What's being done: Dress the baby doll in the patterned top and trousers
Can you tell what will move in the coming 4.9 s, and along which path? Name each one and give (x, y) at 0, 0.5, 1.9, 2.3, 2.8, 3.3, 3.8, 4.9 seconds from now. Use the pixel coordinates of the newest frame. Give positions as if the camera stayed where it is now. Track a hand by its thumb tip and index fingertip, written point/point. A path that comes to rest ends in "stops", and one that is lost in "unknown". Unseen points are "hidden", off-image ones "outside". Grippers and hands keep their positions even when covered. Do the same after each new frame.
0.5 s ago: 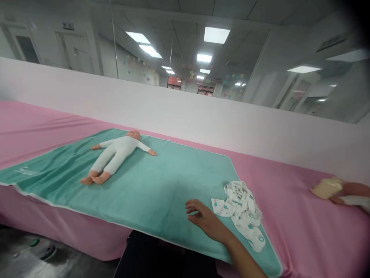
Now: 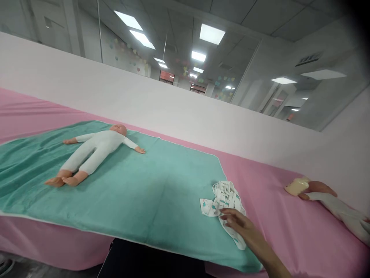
white patterned baby top: (224, 197) (226, 200) (187, 125) (182, 133) (173, 177) (175, 176) (164, 183) (183, 197)
white patterned baby trousers: (236, 230) (236, 230) (208, 218) (224, 216) (234, 213) stops
right hand: (230, 218)/(223, 212) (231, 188)/(226, 182) (190, 231)/(188, 204) (224, 209)/(220, 203) (199, 178)/(194, 166) unknown

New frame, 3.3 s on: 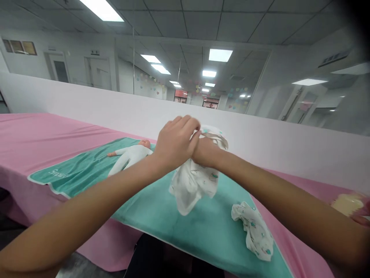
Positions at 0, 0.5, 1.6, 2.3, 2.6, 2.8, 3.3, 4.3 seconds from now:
white patterned baby top: (195, 176) (188, 182) (205, 191) (202, 193) (192, 188) (191, 182) (192, 179) (192, 177)
left hand: (201, 139)/(201, 132) (190, 140)/(190, 138) (178, 152)/(168, 155) (185, 159)/(179, 164) (184, 165)/(180, 166) (184, 163)/(180, 163) (188, 173)/(189, 169) (163, 161)/(162, 162)

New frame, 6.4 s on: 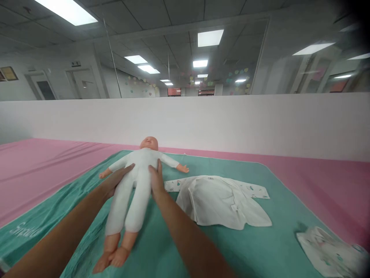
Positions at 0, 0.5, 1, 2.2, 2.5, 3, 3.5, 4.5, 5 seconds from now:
baby doll with white body: (140, 168) (225, 190) (231, 198) (235, 200) (233, 199) (228, 200) (226, 197) (225, 202) (224, 200)
white patterned baby top: (219, 201) (219, 201) (219, 201) (203, 201) (201, 199) (203, 199) (204, 202) (218, 199) (210, 201)

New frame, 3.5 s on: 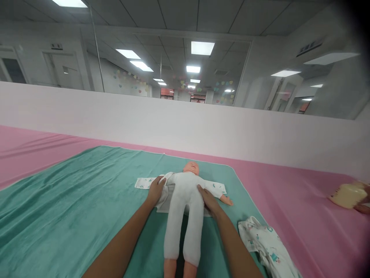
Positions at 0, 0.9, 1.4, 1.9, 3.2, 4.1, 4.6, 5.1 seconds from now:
baby doll with white body: (186, 191) (183, 194) (182, 193) (181, 193) (175, 187) (176, 191) stops
white patterned baby top: (166, 195) (176, 191) (171, 194) (184, 182) (204, 196) (200, 192) (183, 186) (182, 190)
left hand: (166, 179)/(167, 179) (184, 181)/(185, 179) (175, 176)/(175, 177) (205, 183)/(207, 176) (198, 185)/(199, 185) unknown
right hand: (200, 186)/(197, 190) (192, 190)/(189, 184) (193, 189)/(191, 182) (193, 189)/(189, 182) (225, 185)/(220, 184) (205, 197)/(201, 182) (203, 199)/(194, 187) (206, 196)/(198, 191)

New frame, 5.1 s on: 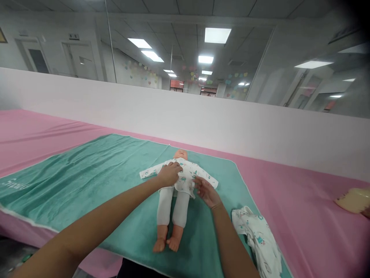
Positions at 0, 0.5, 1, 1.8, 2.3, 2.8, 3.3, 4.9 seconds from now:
white patterned baby trousers: (257, 238) (257, 238) (257, 238) (237, 235) (196, 225) (182, 232) (161, 188) outside
left hand: (177, 175)/(182, 172) (170, 194)/(173, 183) (170, 199)/(171, 186) (200, 248)/(207, 220) (162, 193)/(164, 185) (182, 212)/(182, 188) (168, 141)/(168, 142) outside/(180, 271)
right hand: (203, 183)/(196, 179) (204, 183)/(205, 174) (196, 237)/(190, 222) (241, 232)/(238, 228) (213, 203)/(207, 192) (179, 208)/(179, 187) (224, 166)/(230, 165) outside

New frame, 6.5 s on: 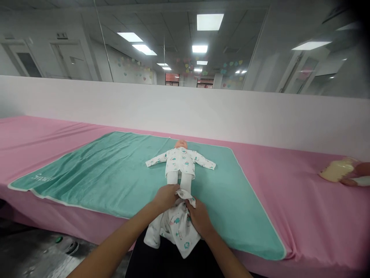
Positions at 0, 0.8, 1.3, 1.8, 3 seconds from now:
white patterned baby trousers: (176, 224) (182, 214) (179, 205) (178, 198) (180, 202)
left hand: (177, 195)/(178, 195) (185, 185)/(186, 183) (188, 172)/(186, 173) (182, 181)/(185, 180) unknown
right hand: (188, 199)/(185, 203) (197, 190)/(196, 181) (194, 178)/(190, 176) (196, 173)/(193, 173) (197, 170)/(194, 168)

